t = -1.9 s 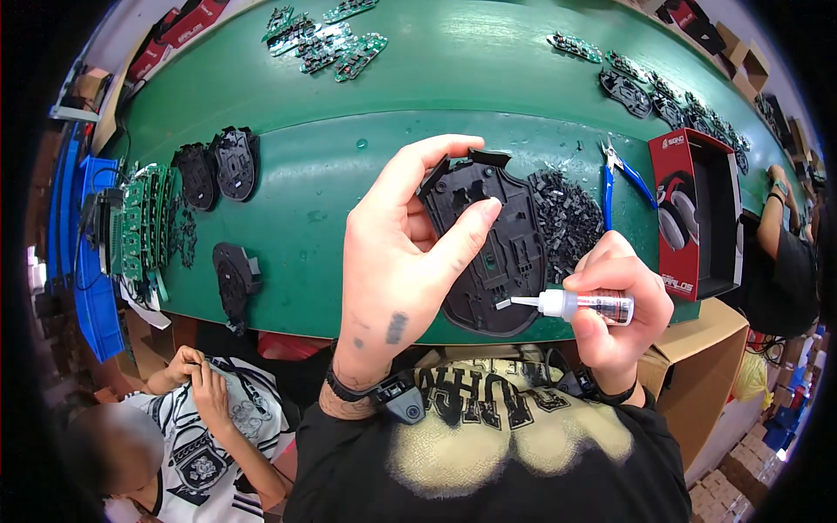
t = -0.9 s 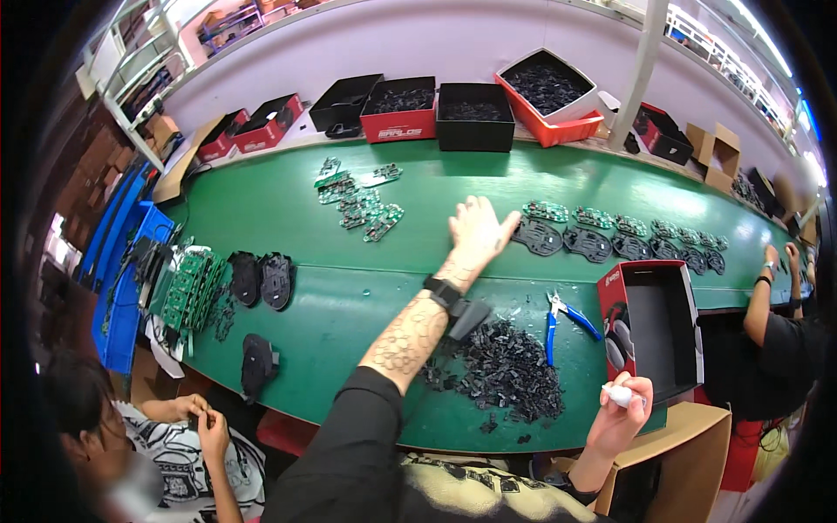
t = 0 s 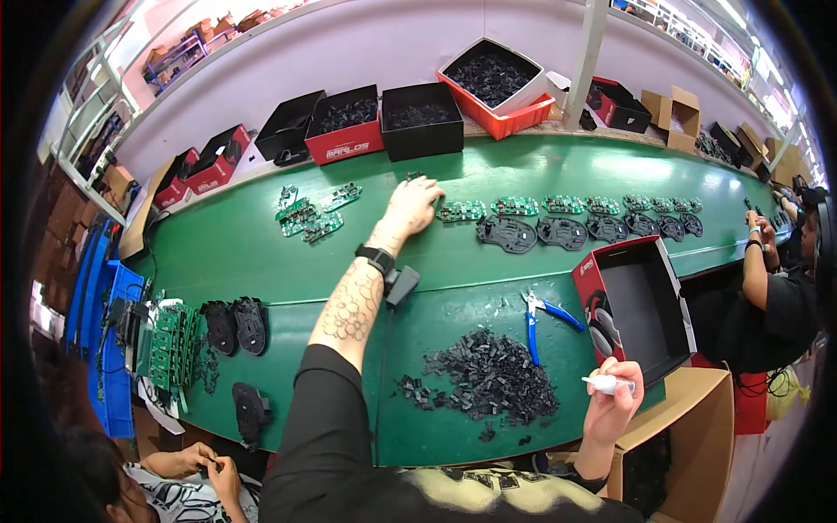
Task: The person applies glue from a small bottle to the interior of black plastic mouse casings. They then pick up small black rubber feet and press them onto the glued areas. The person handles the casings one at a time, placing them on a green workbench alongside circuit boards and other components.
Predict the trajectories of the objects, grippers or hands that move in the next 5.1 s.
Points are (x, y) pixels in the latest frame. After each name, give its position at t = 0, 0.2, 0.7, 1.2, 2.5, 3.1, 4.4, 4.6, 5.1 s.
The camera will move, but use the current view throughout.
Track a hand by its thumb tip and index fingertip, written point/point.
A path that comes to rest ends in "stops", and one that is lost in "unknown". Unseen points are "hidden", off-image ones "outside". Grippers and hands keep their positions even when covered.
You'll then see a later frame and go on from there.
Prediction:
small glue bottle: (608, 384) (608, 383) (607, 384) (609, 381) (605, 385) (604, 385) (589, 383) stops
green circuit board: (416, 180) (417, 194) (423, 208) (420, 217) stops
green circuit board: (343, 197) (343, 197) (343, 197) (352, 197) (374, 221) stops
green circuit board: (322, 228) (322, 228) (322, 228) (322, 228) (346, 239) (330, 224) stops
green circuit board: hidden hidden hidden hidden (322, 212) (324, 198) (289, 230) stops
green circuit board: hidden hidden hidden hidden (313, 202) hidden (306, 245) (301, 246) (279, 227)
left hand: (429, 205)/(439, 192) (418, 205)/(421, 190) (423, 213)/(415, 200) (361, 207)/(345, 191) (335, 246)/(350, 231) (324, 207)/(326, 194) (306, 244)/(309, 226) (300, 256)/(301, 237) (276, 236)/(277, 216)
right hand: (622, 387)/(610, 373) (622, 386)/(611, 373) (619, 386)/(610, 372) (623, 381)/(611, 370) (621, 383)/(608, 374) (619, 384)/(607, 374) (603, 385)/(592, 371) stops

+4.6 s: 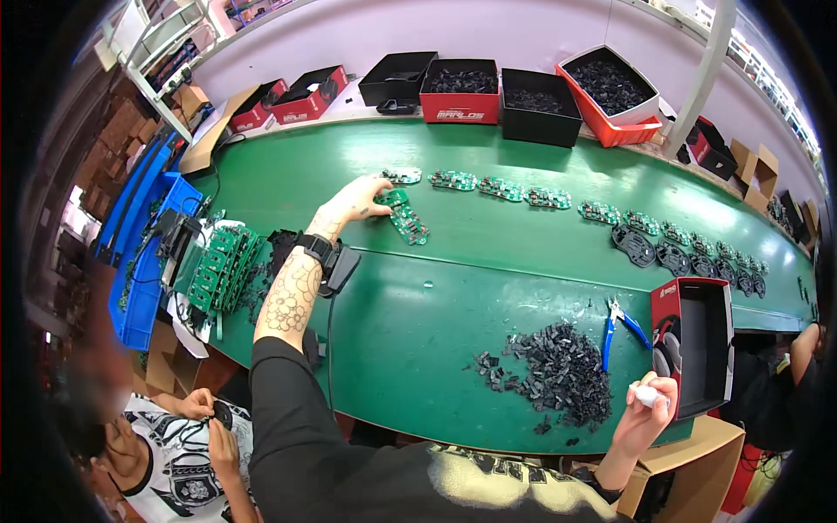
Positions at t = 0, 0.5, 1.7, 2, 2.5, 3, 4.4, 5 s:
small glue bottle: (650, 396) (652, 392) (648, 392) (641, 383) (635, 369) (637, 374) (563, 431) (550, 434)
black mouse casing: (325, 262) (325, 262) (325, 262) (325, 262) (325, 262) (325, 262) (492, 400) (490, 397)
green circuit board: (391, 199) (365, 175) (378, 173) stops
green circuit board: (409, 226) (409, 226) (409, 226) (423, 223) (335, 173) (356, 178) stops
left hand: (386, 208)/(390, 189) (359, 183)/(364, 164) (424, 239)/(436, 216) (440, 240)/(428, 219) (329, 180)/(332, 162) (319, 215)/(323, 202) (499, 379)/(498, 339) (498, 378)/(496, 334)
right hand: (663, 400)/(654, 386) (665, 395)/(657, 383) (662, 396)/(652, 383) (660, 383)/(646, 374) (652, 369)/(641, 358) (655, 373)/(641, 365) (557, 432)/(557, 417) (540, 435)/(546, 419)

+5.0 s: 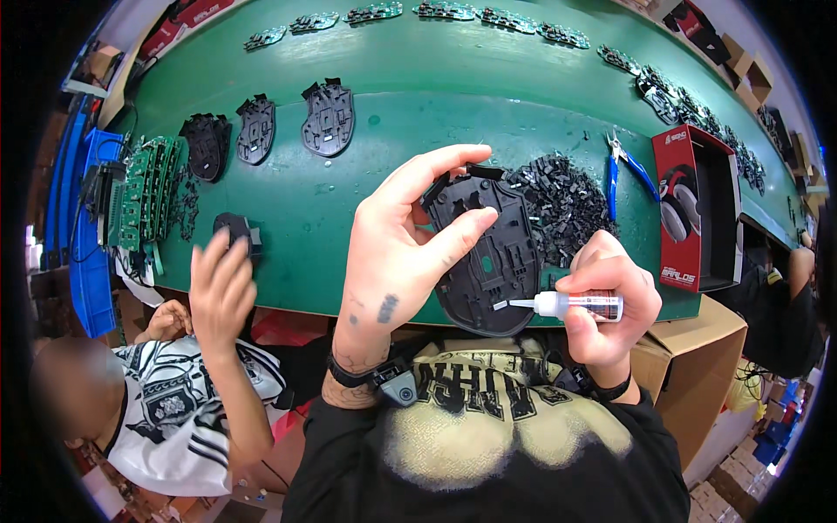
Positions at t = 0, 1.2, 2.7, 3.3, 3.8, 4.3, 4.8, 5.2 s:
small glue bottle: (578, 306) (693, 291) (584, 292) (579, 301) (585, 300) (606, 283) (670, 270) (672, 268)
black mouse casing: (485, 252) (630, 87) (655, 97) stops
black mouse casing: (327, 118) (327, 118) (487, 243) (496, 246) (502, 247) (524, 231) (561, 74) (585, 78)
left hand: (491, 223)/(479, 156) (605, 69)/(578, 49) (489, 207)/(472, 158) (502, 214)/(487, 161) (514, 215)/(498, 163) (528, 191)/(509, 142) (552, 56)/(524, 41) (593, 70)/(558, 69)
right hand: (562, 307)/(570, 282) (708, 298)/(696, 281) (576, 296)/(573, 270) (565, 302)/(571, 278) (570, 302)/(579, 279) (595, 284)/(602, 261) (687, 276)/(672, 260) (687, 270)/(674, 258)

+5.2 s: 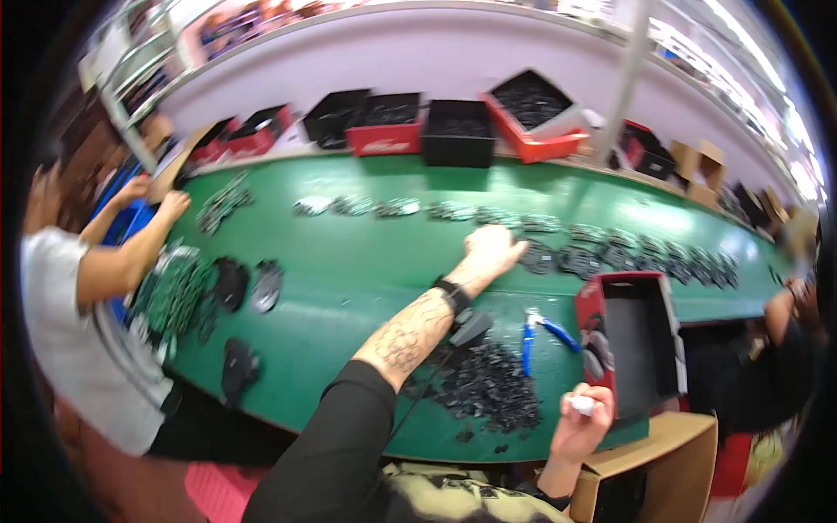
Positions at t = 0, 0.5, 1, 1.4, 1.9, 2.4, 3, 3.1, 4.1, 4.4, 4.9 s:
small glue bottle: (583, 405) (570, 398) (500, 396) (472, 421) (461, 435) (498, 419) (592, 421) (592, 420) (575, 408) (544, 400) (546, 402)
black mouse casing: (525, 255) (548, 257) stops
black mouse casing: (267, 285) (269, 285) (341, 326) (388, 384) (388, 385) (402, 358) (500, 247) (502, 245) (526, 247) stops
black mouse casing: (230, 282) (230, 282) (230, 282) (230, 282) (230, 282) (230, 282) (230, 282) (230, 282) (237, 284) (239, 285) (247, 272)
left hand: (528, 246)/(501, 250) (271, 265)/(273, 258) (347, 307)/(345, 283) (402, 366)/(408, 330) (404, 371)/(410, 333) (415, 337)/(415, 307) (486, 232)/(471, 222) (486, 232)/(469, 223) (241, 237)/(233, 230) (241, 262)/(229, 251) (464, 277)/(480, 259)
right hand: (598, 404)/(587, 396) (588, 395)/(573, 390) (512, 397)/(506, 382) (463, 423)/(466, 408) (451, 435)/(455, 418) (499, 422)/(498, 405) (602, 422)/(595, 409) (603, 422)/(595, 408) (592, 412)/(580, 397) (557, 402)/(550, 387) (566, 404)/(554, 393)

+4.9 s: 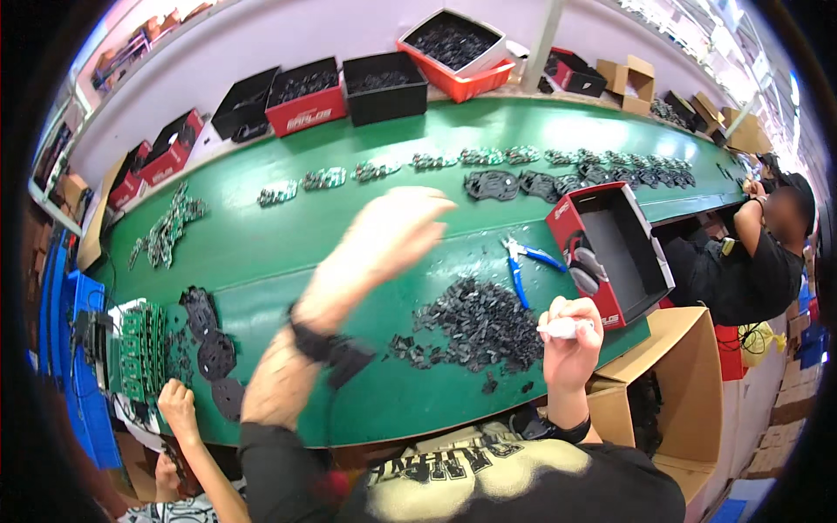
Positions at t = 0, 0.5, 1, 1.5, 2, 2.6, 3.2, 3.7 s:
small glue bottle: (564, 328) (623, 331) (626, 329) (624, 327) (627, 324) (591, 321) (483, 369) (480, 396)
black mouse casing: (539, 186) (543, 189) (534, 184) (536, 196) (560, 182) stops
black mouse casing: (199, 311) (199, 311) (199, 311) (199, 311) (199, 311) (208, 304) (378, 358) (395, 375)
left hand: (436, 230)/(447, 206) (519, 194)/(525, 191) (517, 189)/(507, 181) (527, 182)/(525, 177) (426, 136)/(420, 120) (202, 287)/(190, 280) (368, 333)/(358, 303) (384, 351)/(373, 312)
right hand: (585, 324)/(566, 317) (640, 329)/(625, 324) (637, 327)/(624, 320) (637, 326)/(624, 319) (644, 323)/(626, 318) (609, 313)/(591, 310) (492, 367)/(476, 351) (471, 399)/(469, 382)

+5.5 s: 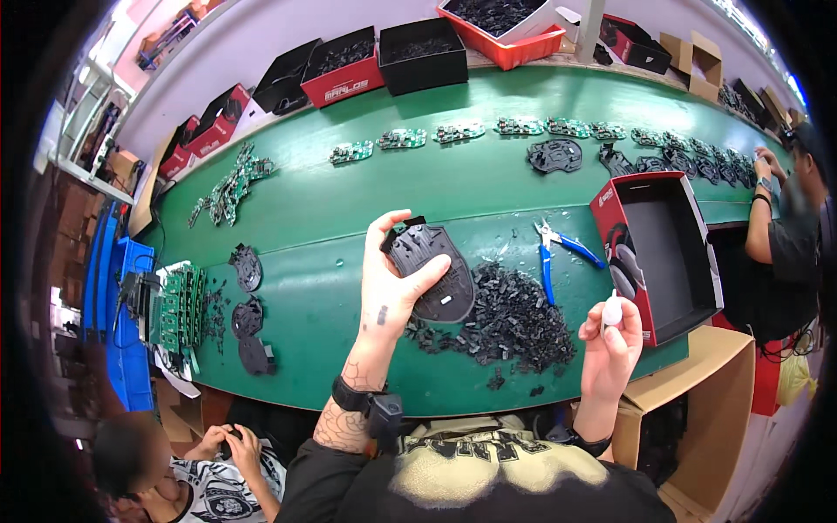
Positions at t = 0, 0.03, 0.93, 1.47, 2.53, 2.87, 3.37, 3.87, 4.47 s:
small glue bottle: (612, 312) (614, 313) (625, 309) (630, 312) (625, 302) (617, 297) (590, 299) (530, 315) (468, 357)
black mouse casing: (433, 272) (436, 269) (483, 181) (523, 169) stops
black mouse casing: (246, 267) (246, 267) (246, 267) (246, 267) (246, 267) (246, 267) (265, 257) (294, 248) (419, 335)
left hand: (449, 262)/(411, 214) (453, 257)/(413, 209) (480, 166)/(447, 152) (519, 154)/(478, 136) outside (222, 234)/(221, 209) (255, 252)/(252, 236) (270, 237)/(263, 227) (381, 327)/(366, 287)
right hand: (608, 329)/(612, 298) (610, 330)/(615, 299) (624, 325)/(626, 297) (628, 328)/(631, 301) (621, 321)/(621, 288) (617, 314)/(617, 280) (586, 316)/(590, 281) (533, 328)/(523, 292) (471, 369)/(473, 336)

